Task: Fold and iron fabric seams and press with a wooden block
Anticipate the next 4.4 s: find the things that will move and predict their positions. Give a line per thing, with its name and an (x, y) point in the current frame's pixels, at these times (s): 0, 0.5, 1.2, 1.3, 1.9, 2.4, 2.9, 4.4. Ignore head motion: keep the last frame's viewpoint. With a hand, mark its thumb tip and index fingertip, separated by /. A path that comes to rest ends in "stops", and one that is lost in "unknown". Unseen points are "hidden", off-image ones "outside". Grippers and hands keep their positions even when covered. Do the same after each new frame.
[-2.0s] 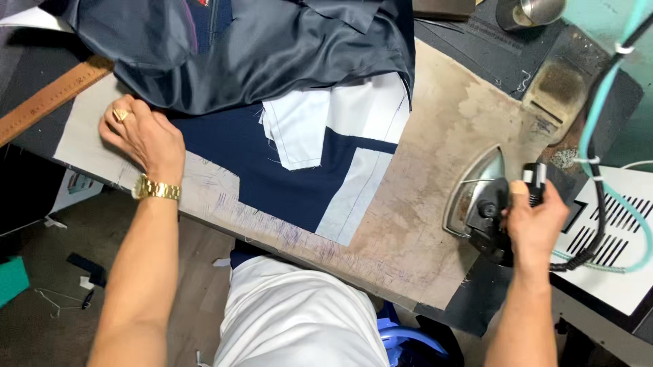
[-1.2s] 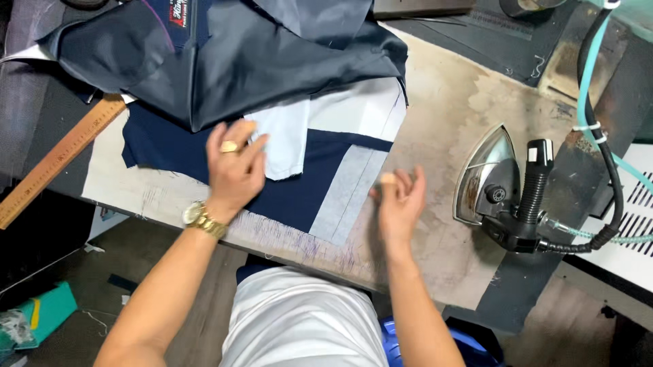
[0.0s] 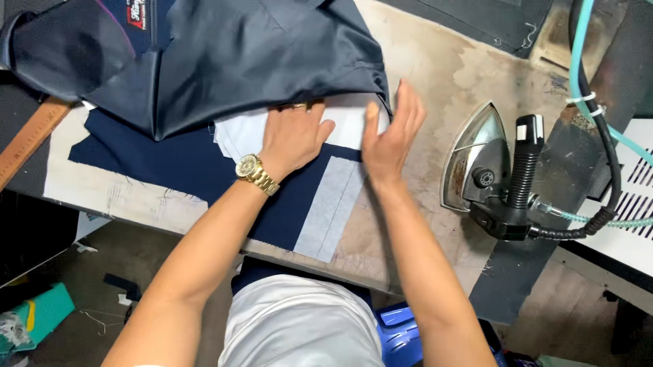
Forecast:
left hand: (333, 121)/(323, 100) (345, 187)/(354, 169) (341, 160)/(350, 157) (346, 159)/(355, 154) (357, 127)/(376, 123) (360, 143)/(370, 134) (362, 147)/(371, 134) (361, 155)/(372, 132)
right hand: (374, 106)/(400, 84) (398, 201)/(411, 184) (360, 195)/(357, 179) (357, 191)/(362, 173) (347, 190)/(343, 171) (342, 188)/(339, 171) (338, 182)/(342, 168) (326, 210)/(328, 192)

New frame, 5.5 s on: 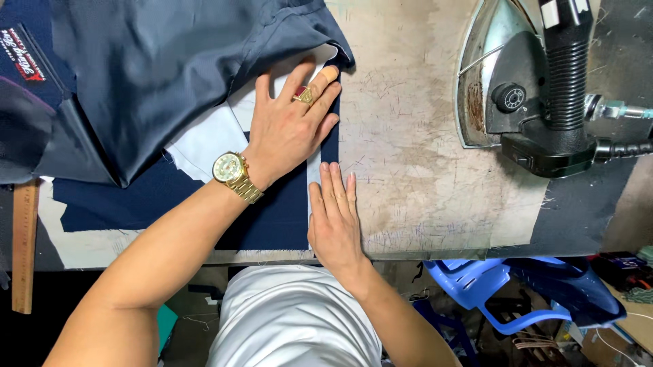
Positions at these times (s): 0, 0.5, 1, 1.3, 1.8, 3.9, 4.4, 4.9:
steam iron with black handle: (520, 87) (520, 87) (520, 87) (520, 87) (520, 87) (363, 148) stops
left hand: (337, 111)/(337, 84) (335, 123)/(337, 83) (331, 139)/(333, 76) (327, 156)/(333, 78) (324, 155)/(330, 77) unknown
right hand: (320, 204)/(311, 182) (319, 206)/(308, 183) (319, 209)/(310, 184) (311, 212)/(311, 194) (498, 166)/(510, 148) (348, 125)/(381, 143) stops

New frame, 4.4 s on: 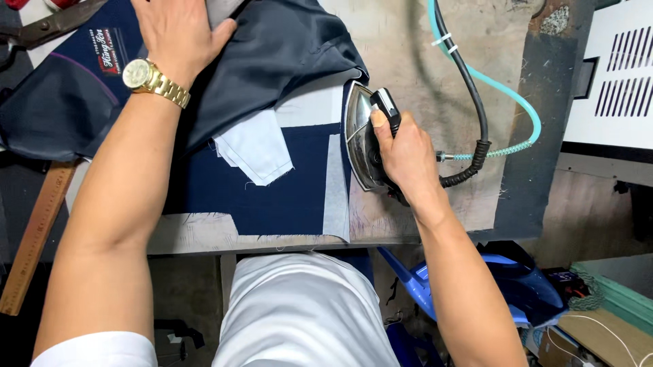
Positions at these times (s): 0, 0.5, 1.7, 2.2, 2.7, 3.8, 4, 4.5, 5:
steam iron with black handle: (377, 141) (378, 141) (450, 143) (457, 146) (457, 146) (387, 172) (386, 173) (385, 179) (381, 207)
navy jacket panel with lining: (225, 122) (225, 122) (222, 129) (239, 144) (246, 155) (247, 166) (252, 168) (261, 176) (264, 179)
right hand: (376, 113)/(394, 131) (376, 112)/(394, 130) (463, 128)/(476, 121) (370, 178)/(357, 170) (377, 188)/(361, 180) (380, 199)/(385, 172) (381, 201)/(384, 174) (379, 214)/(382, 184) (377, 248)/(373, 220)

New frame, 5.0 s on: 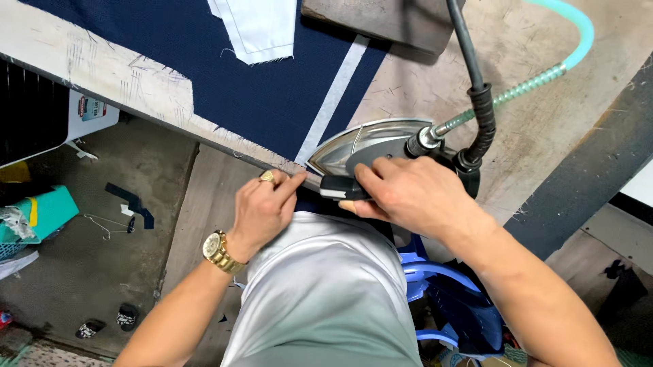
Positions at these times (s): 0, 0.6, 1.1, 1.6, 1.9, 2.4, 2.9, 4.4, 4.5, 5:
steam iron with black handle: (377, 163) (371, 192) (408, 115) (358, 157) (342, 193) (350, 138) (321, 186) outside stops
navy jacket panel with lining: (240, 43) outside outside outside outside outside outside outside outside outside
dark brown wooden block: (380, 16) (380, 16) (380, 16) (380, 16) (380, 16) (380, 16) (402, 6) (474, 195) (492, 188) (506, 201)
left hand: (292, 184)/(305, 175) (310, 158)/(315, 160) (299, 170)/(310, 167) (281, 168)/(293, 165) (254, 97)/(263, 96) (242, 91)/(239, 89) (365, 37)/outside (435, 180)/(432, 144) (355, 80)/(350, 61) (353, 23)/(349, 33)
right hand: (348, 206)/(360, 172) (343, 235)/(354, 203) (383, 135)/(417, 117) (312, 190)/(348, 179) (306, 209)/(338, 199) (314, 134)/(347, 143) (269, 219)/(314, 206) (554, 152)/(583, 135) (470, 183)/(495, 165) (395, 27)/(400, 9)

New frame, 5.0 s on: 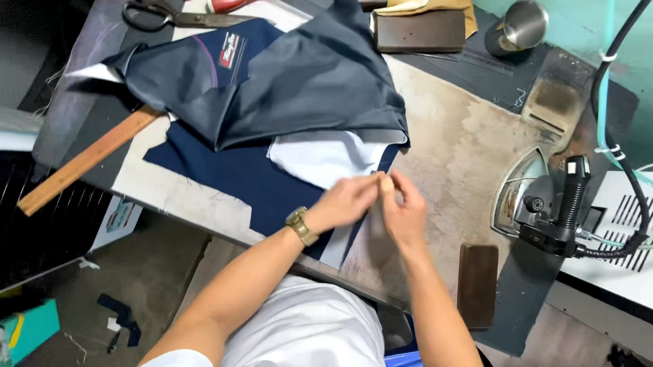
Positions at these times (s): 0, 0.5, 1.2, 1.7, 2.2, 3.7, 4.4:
navy jacket panel with lining: (286, 133) (258, 92) (261, 92) (283, 176) (306, 184) (275, 185) (284, 136)
left hand: (362, 178)/(359, 182) (231, 33)/(239, 28) (188, 44)/(195, 46) (243, 29)/(246, 19) (238, 153)/(237, 153) unknown
right hand: (386, 180)/(388, 172) (390, 85)/(397, 87) (397, 129)/(401, 122) (444, 226)/(455, 217) (432, 249)/(429, 249) (501, 225)/(502, 220) (388, 240)/(402, 235)

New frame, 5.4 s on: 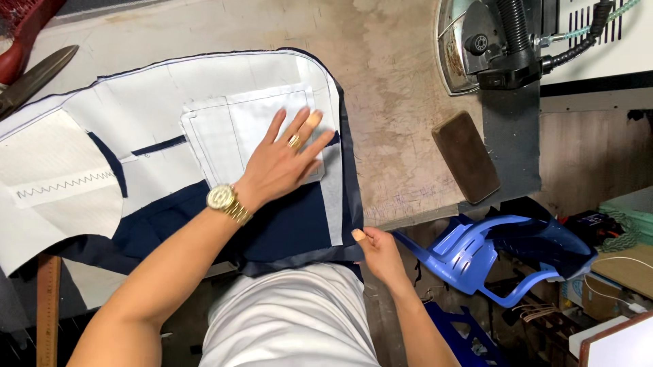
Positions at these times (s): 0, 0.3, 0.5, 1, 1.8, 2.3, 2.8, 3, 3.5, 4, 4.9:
navy jacket panel with lining: (189, 163) (195, 158) (189, 167) (209, 171) (230, 164) (227, 162) (217, 165) stops
dark brown wooden block: (465, 157) (465, 157) (465, 157) (465, 157) (465, 157) (465, 157) (465, 157) (465, 157) (465, 157) (466, 151) (345, 175)
left hand: (320, 157)/(333, 129) (304, 139)/(311, 112) (216, 156)/(206, 130) (320, 152)/(327, 127) (334, 135)/(344, 109) (329, 106)/(348, 102) (339, 120)/(340, 103) (338, 126)/(338, 104) (338, 126)/(345, 105) (338, 133)/(343, 103) (322, 121)/(338, 105)
right hand: (359, 233)/(355, 236) (349, 231)/(361, 236) (348, 234)/(352, 228) (367, 241)/(374, 252) (364, 169)/(354, 156) (346, 169)/(337, 163) (341, 171)/(329, 164) (345, 175)/(337, 161) (341, 177)/(330, 163) (432, 161)/(459, 140) (346, 100)/(345, 104)

